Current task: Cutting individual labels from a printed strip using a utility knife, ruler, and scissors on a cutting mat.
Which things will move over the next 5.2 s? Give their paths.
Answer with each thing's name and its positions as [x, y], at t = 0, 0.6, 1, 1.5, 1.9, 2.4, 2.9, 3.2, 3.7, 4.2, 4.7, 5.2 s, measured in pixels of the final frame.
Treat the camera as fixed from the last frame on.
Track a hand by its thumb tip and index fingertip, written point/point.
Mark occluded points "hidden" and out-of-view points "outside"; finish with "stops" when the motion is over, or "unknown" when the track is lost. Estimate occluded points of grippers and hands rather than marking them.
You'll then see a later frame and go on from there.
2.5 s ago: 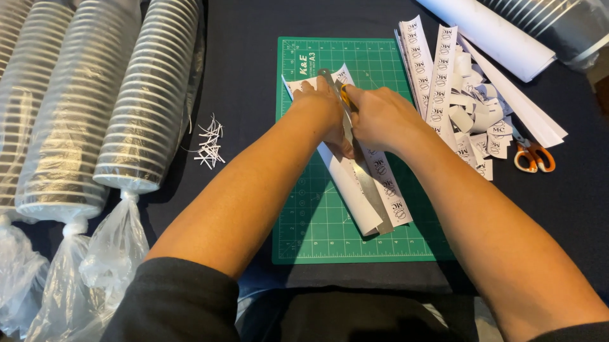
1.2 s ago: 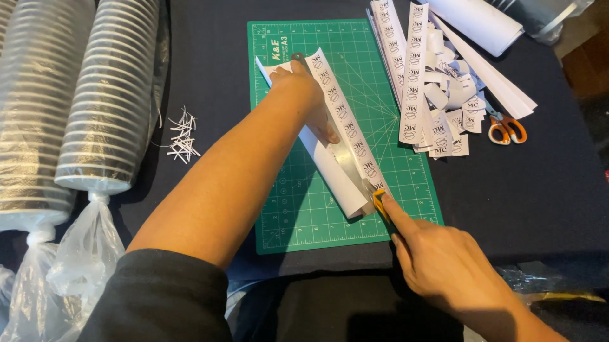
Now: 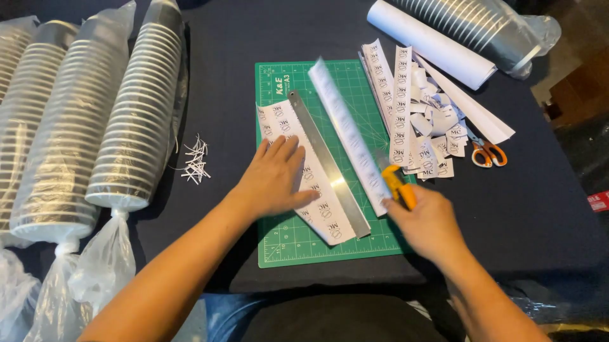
yellow and black utility knife: [401, 188] [371, 199] [356, 221] [367, 206] [363, 215] [374, 199] [362, 221] [363, 228] [364, 235] [365, 241] stops
steel ruler: [328, 163] [333, 146] [331, 146] [332, 151] [333, 153] [334, 149] [326, 157] [324, 157] [324, 156] [328, 161] stops
printed label sheet: [306, 176] [319, 158] [321, 157] [325, 156] [326, 158] [325, 156] [320, 158] [320, 158] [319, 158] [322, 163] stops
printed label strip: [350, 139] [396, 107] stops
left hand: [316, 194]/[301, 149] [341, 179]/[318, 134] [339, 177]/[319, 129] [327, 137]/[301, 111] [327, 136]/[304, 103] [325, 138]/[307, 104] [318, 140]/[296, 123] [317, 139]/[293, 105] stops
right hand: [387, 202]/[399, 210] [369, 206]/[373, 191] [367, 226]/[359, 203] [370, 214]/[367, 202] [366, 226]/[368, 206] [373, 212]/[376, 189] [359, 230]/[365, 208] [366, 238]/[364, 208] [371, 240]/[365, 210] [371, 240]/[368, 217] [370, 236]/[368, 219] [369, 235]/[368, 218]

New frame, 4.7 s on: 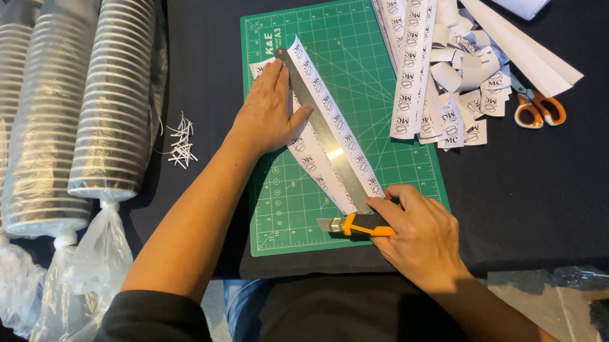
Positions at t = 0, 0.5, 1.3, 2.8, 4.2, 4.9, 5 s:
yellow and black utility knife: [367, 225] [367, 225] [364, 225] [365, 223] [297, 67] [292, 66] [291, 66]
printed label sheet: [319, 133] [318, 134] [317, 134] [321, 134] [320, 149] stops
left hand: [310, 107]/[283, 68] [310, 107]/[283, 69] [309, 107]/[283, 68] [318, 125]/[294, 83] [335, 152]/[289, 77] stops
right hand: [374, 218]/[371, 200] [372, 217]/[370, 199] [370, 222]/[371, 200] [365, 225]/[368, 199] [307, 85]/[294, 55] [305, 87]/[290, 57] [305, 87]/[290, 62]

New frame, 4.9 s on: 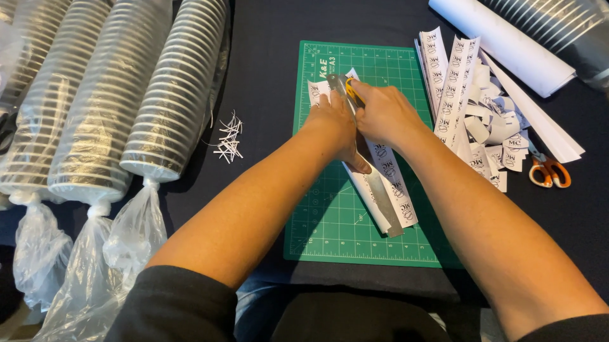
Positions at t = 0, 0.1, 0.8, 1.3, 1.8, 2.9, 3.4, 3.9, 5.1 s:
yellow and black utility knife: [353, 92] [352, 92] [365, 120] [390, 175] [413, 235] [451, 186] [429, 188] [395, 208] [386, 223]
steel ruler: [364, 159] [365, 159] [364, 158] [366, 158] [367, 160] [365, 153] [374, 143] [370, 141] [353, 146]
printed label sheet: [362, 171] [362, 172] [358, 174] [357, 174] [356, 173] [349, 162] [359, 157] [354, 155] [362, 137]
printed label strip: hidden hidden hidden [378, 144] [378, 144] [396, 127] [454, 105] stops
left hand: [377, 176]/[344, 103] [376, 176]/[345, 104] [375, 174]/[343, 103] [376, 173]/[343, 110] [376, 177]/[348, 109] [375, 173]/[342, 106] [385, 165]/[350, 99] [370, 140]/[344, 104] [344, 126]/[328, 93]
right hand: [362, 112]/[351, 84] [363, 112]/[350, 88] [380, 146]/[366, 118] [404, 199]/[388, 169] [431, 279]/[415, 229] [430, 203]/[443, 212] [419, 200]/[430, 190] [400, 221]/[398, 198] [388, 234]/[386, 197]

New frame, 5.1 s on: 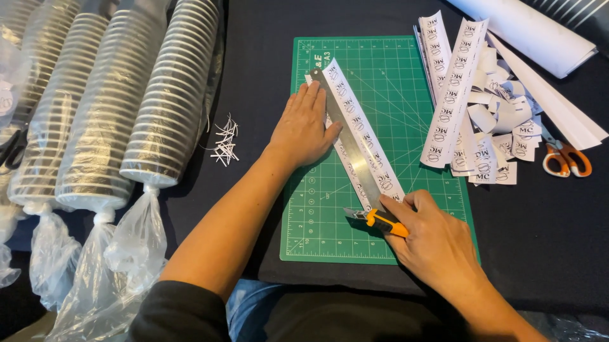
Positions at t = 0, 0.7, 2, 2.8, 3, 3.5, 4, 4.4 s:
yellow and black utility knife: [385, 221] [387, 230] [387, 241] stops
left hand: [340, 123]/[322, 90] [340, 123]/[322, 91] [340, 123]/[322, 91] [340, 123]/[322, 92] [340, 123]/[322, 91] [340, 123]/[321, 91] [339, 125]/[322, 92] [356, 163]/[324, 88]
right hand: [388, 233]/[385, 195] [391, 238]/[390, 209] [389, 241]/[395, 223] [384, 240]/[396, 227] [383, 239]/[396, 227] [390, 245]/[393, 226] stops

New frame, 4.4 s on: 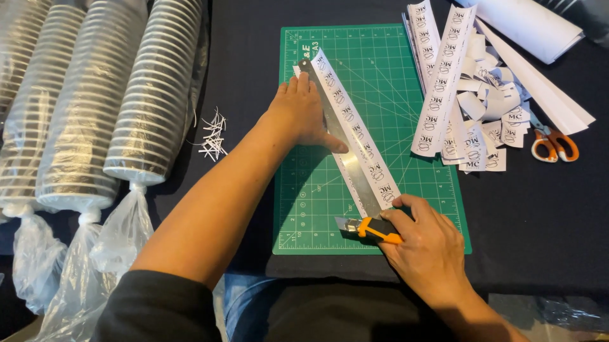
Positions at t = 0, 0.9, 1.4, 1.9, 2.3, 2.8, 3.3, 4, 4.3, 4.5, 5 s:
yellow and black utility knife: [379, 230] [321, 74] [319, 76] [316, 79] [332, 107] [358, 158] [384, 205] [405, 240] [442, 253] [429, 198] [421, 171]
printed label sheet: [354, 129] [358, 140] [355, 140] [355, 141] [358, 135] [353, 129] [356, 129] [357, 130] [358, 131] [357, 129] [367, 136]
thin white paper offcut: hidden hidden hidden hidden hidden hidden hidden [349, 176] [350, 176] [345, 168] [336, 152]
left hand: [347, 154]/[313, 78] [342, 128]/[315, 82] [324, 117]/[316, 81] [328, 115]/[315, 84] [339, 122]/[313, 81] [351, 156]/[312, 88] [352, 155]/[318, 87] [351, 155]/[318, 86] [351, 156]/[317, 80] [352, 153]/[312, 82] [350, 135]/[317, 83]
right hand: [382, 232]/[386, 213] [333, 96]/[328, 66] [331, 96]/[322, 73] [332, 100]/[323, 83] [348, 125]/[339, 111] [374, 181]/[367, 160] [404, 246]/[388, 196] [428, 287]/[414, 234] [451, 279]/[446, 237] [423, 221]/[433, 194] [406, 188]/[426, 199]

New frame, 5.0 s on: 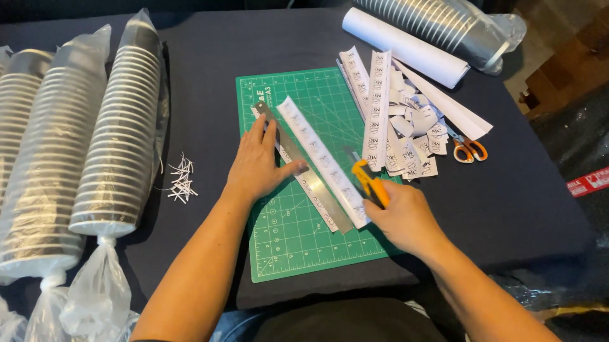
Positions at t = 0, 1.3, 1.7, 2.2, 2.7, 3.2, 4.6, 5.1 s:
yellow and black utility knife: [371, 185] [500, 172] [513, 161] [523, 171] stops
steel ruler: [302, 167] [311, 169] [311, 169] [310, 168] [269, 172] [233, 143] [238, 140] [238, 140]
printed label sheet: [324, 162] [340, 129] [376, 119] [375, 117] [375, 117] [375, 117] [378, 115] [322, 101]
stack of printed label strips: [357, 85] [357, 85] [357, 85] [357, 85] [357, 85] [357, 85] [370, 112] [322, 99]
thin white paper offcut: [300, 181] [448, 96] stops
left hand: [309, 163]/[273, 123] [328, 109]/[333, 100] [367, 100]/[370, 93] [312, 137]/[310, 137] [274, 161]/[268, 149] [234, 138]/[235, 116] [371, 117]/[357, 117] [322, 110]/[319, 105]
right hand: [364, 203]/[382, 209] [496, 188]/[481, 187] [513, 183]/[533, 156] [413, 208]/[414, 202] [294, 238]/[295, 211] [299, 234]/[300, 214] [389, 144]/[386, 139] [389, 130]/[388, 115]

